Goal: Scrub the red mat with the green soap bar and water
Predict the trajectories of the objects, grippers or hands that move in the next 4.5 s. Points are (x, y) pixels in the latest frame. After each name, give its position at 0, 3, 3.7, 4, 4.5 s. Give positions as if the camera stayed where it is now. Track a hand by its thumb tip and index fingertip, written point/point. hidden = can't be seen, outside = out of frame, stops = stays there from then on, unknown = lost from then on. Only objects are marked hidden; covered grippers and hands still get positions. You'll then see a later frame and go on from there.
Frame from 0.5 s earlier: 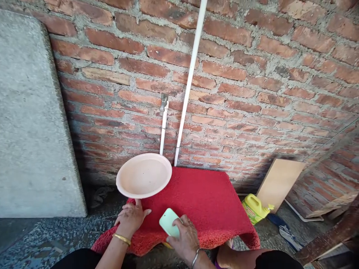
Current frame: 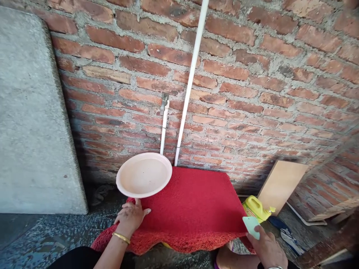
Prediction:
light green soap bar: (252, 226) (207, 173) (175, 178) (225, 182) (177, 179)
right hand: (246, 230)/(250, 228) (226, 206)/(227, 200) (230, 200)/(230, 196) (240, 205)/(237, 200) (234, 206)/(230, 201)

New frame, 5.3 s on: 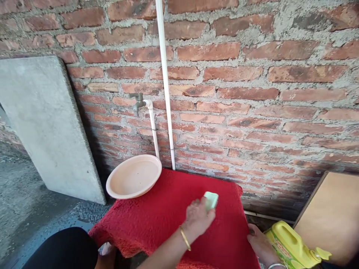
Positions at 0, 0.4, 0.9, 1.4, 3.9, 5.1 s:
light green soap bar: (210, 201) (172, 189) (243, 206) (166, 180) (183, 213) (219, 201)
left hand: (210, 209)/(204, 200) (173, 193)/(168, 188) (246, 214)/(236, 204) (171, 183)/(164, 179) (182, 228)/(178, 215) (219, 211)/(213, 201)

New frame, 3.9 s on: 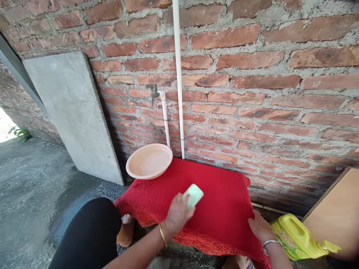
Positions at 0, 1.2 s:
light green soap bar: (192, 197) (227, 189)
left hand: (191, 208)/(188, 197) (226, 198)/(220, 188)

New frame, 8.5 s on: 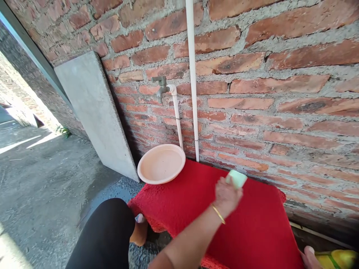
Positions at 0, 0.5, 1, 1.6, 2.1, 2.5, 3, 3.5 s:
light green soap bar: (236, 180) (204, 176) (229, 178) (245, 184) (190, 175) (258, 205) (196, 186) (198, 189)
left hand: (240, 191)/(230, 180) (206, 182)/(199, 173) (233, 187)/(223, 177) (252, 193)/(239, 181) (193, 180)/(187, 173) (259, 211)/(245, 197) (198, 194)/(192, 184) (199, 199)/(194, 188)

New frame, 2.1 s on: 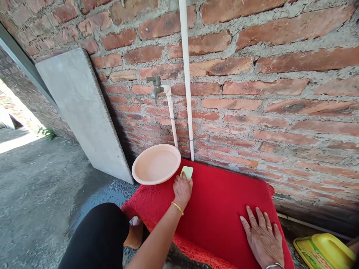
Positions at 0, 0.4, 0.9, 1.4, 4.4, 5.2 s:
light green soap bar: (186, 174) (250, 199) (192, 185) (193, 188) (257, 232) outside
left hand: (189, 179)/(183, 172) (251, 205)/(238, 192) (194, 192)/(188, 183) (195, 197)/(190, 187) (142, 221)/(157, 217) (173, 203)/(178, 194)
right hand: (243, 223)/(248, 209) (248, 225)/(250, 211) (245, 222)/(249, 208) (242, 219)/(248, 207) (249, 238)/(259, 228) outside

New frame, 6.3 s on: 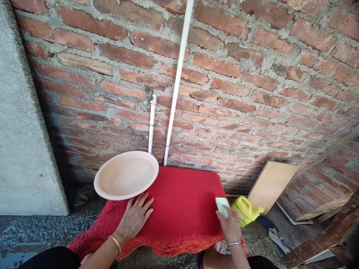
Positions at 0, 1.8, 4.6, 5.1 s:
light green soap bar: hidden (225, 196) hidden (169, 178)

